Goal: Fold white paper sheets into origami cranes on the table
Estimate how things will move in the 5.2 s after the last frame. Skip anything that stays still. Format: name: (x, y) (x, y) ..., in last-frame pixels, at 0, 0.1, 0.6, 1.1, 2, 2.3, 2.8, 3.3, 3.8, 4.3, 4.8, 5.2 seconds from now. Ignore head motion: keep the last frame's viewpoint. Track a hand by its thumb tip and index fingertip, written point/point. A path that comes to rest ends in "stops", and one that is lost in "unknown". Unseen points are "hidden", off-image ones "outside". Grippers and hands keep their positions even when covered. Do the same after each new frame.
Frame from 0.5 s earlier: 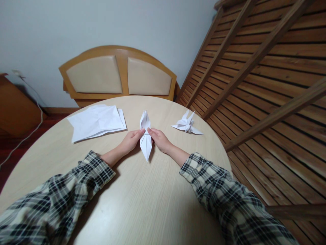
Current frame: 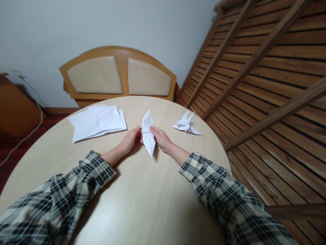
partly folded white paper crane: (148, 134) (150, 133) (149, 138) (147, 122) (147, 130) (146, 133) (144, 137) (144, 139) (142, 140) (144, 140) (146, 140) (147, 139)
left hand: (142, 126)/(145, 137) (141, 128)/(142, 128) (143, 133)/(150, 126) (143, 130)/(144, 126) (145, 131)/(145, 134) (144, 132)/(144, 134) (144, 132)/(145, 134) (144, 133)/(144, 136) (144, 133)/(144, 135) (145, 129)/(147, 135) (147, 134)/(147, 135) (148, 134)/(147, 135)
right hand: (149, 127)/(148, 136) (150, 126)/(150, 133) (147, 129)/(146, 134) (154, 122)/(154, 134) (145, 132)/(146, 131) (146, 132)/(147, 133) (145, 132)/(144, 132) (148, 132)/(142, 131) (149, 134)/(141, 131) (151, 134)/(142, 131) (151, 131)/(144, 130) (149, 127)/(150, 134)

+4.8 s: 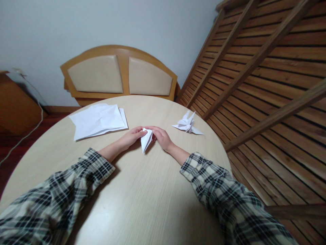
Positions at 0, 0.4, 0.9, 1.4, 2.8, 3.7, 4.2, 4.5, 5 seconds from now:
partly folded white paper crane: (147, 139) (147, 138) (147, 140) (146, 142) (146, 138) (146, 135) (148, 132) stops
left hand: (148, 133)/(148, 134) (149, 133)/(148, 133) (149, 134)/(147, 134) (147, 132)/(144, 136) (146, 128)/(144, 133) (144, 128)/(141, 135) stops
right hand: (152, 130)/(144, 129) (150, 126)/(151, 133) (148, 129)/(151, 136) stops

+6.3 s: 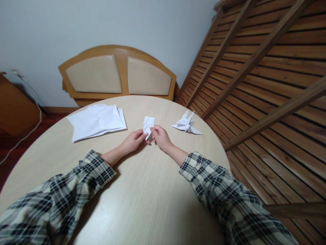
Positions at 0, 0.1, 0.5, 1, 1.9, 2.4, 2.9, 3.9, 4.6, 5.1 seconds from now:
partly folded white paper crane: (148, 127) (149, 126) (150, 126) (147, 126) (144, 125) (145, 125) (148, 126) (149, 131) stops
left hand: (149, 135)/(149, 139) (149, 134)/(149, 139) (148, 134)/(148, 141) (140, 129)/(144, 135) (143, 126)/(142, 129) (146, 132)/(143, 132) (144, 132)/(144, 131) (142, 133)/(144, 130) (141, 133)/(143, 133) (141, 132)/(141, 132)
right hand: (149, 126)/(152, 134) (149, 126)/(152, 134) (162, 118)/(155, 124) (156, 124)/(152, 120) (149, 129)/(152, 128) (146, 132)/(148, 132) (147, 133)/(148, 131) (151, 136)/(148, 123) (149, 136)/(146, 127) (149, 133)/(149, 128)

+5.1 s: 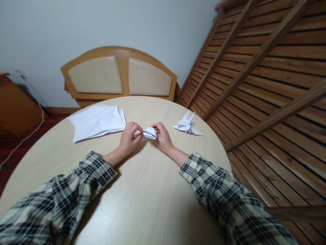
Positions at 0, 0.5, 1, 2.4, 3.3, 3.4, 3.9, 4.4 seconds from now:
partly folded white paper crane: (150, 133) (147, 124) (145, 127) (146, 133) (146, 138) (146, 138) (146, 145) (151, 139)
left hand: (141, 133)/(142, 133) (146, 132)/(144, 127) (146, 131)/(144, 136) (148, 133)/(144, 142) (147, 132)/(146, 139) (147, 133)/(146, 140) (149, 138)/(144, 145) (152, 143)/(148, 148)
right hand: (150, 134)/(150, 129) (148, 130)/(153, 132) (145, 135)/(151, 136) (146, 131)/(149, 139) (145, 134)/(147, 139) (145, 134)/(147, 140) (145, 133)/(148, 138) (151, 127)/(153, 131)

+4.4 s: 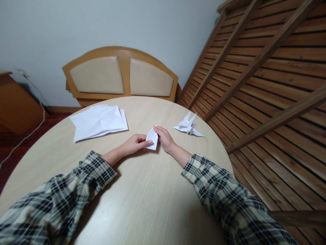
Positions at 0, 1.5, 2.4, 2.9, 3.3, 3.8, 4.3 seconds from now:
partly folded white paper crane: (152, 140) (148, 128) (148, 129) (148, 128) (148, 127) (149, 130) (148, 132)
left hand: (153, 144)/(149, 148) (150, 136)/(150, 137) (151, 136)/(151, 135) (150, 136)/(150, 135) (147, 134)/(149, 135) stops
right hand: (152, 128)/(154, 132) (150, 133)/(151, 126) (149, 134)/(150, 130) (148, 135)/(146, 132) (149, 134)/(147, 131) (151, 134)/(148, 134) (151, 135)/(148, 136)

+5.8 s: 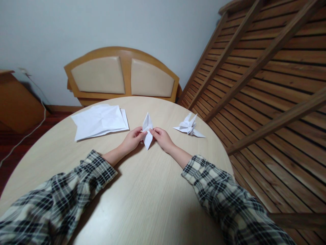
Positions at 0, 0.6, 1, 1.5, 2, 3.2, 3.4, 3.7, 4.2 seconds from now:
right hand: (149, 129)/(151, 136) (148, 131)/(152, 137) (149, 131)/(153, 137) (150, 129)/(153, 136) (151, 127)/(152, 131) (151, 129)/(149, 130) (150, 131)/(155, 129) (149, 131)/(154, 123) (151, 131)/(156, 124)

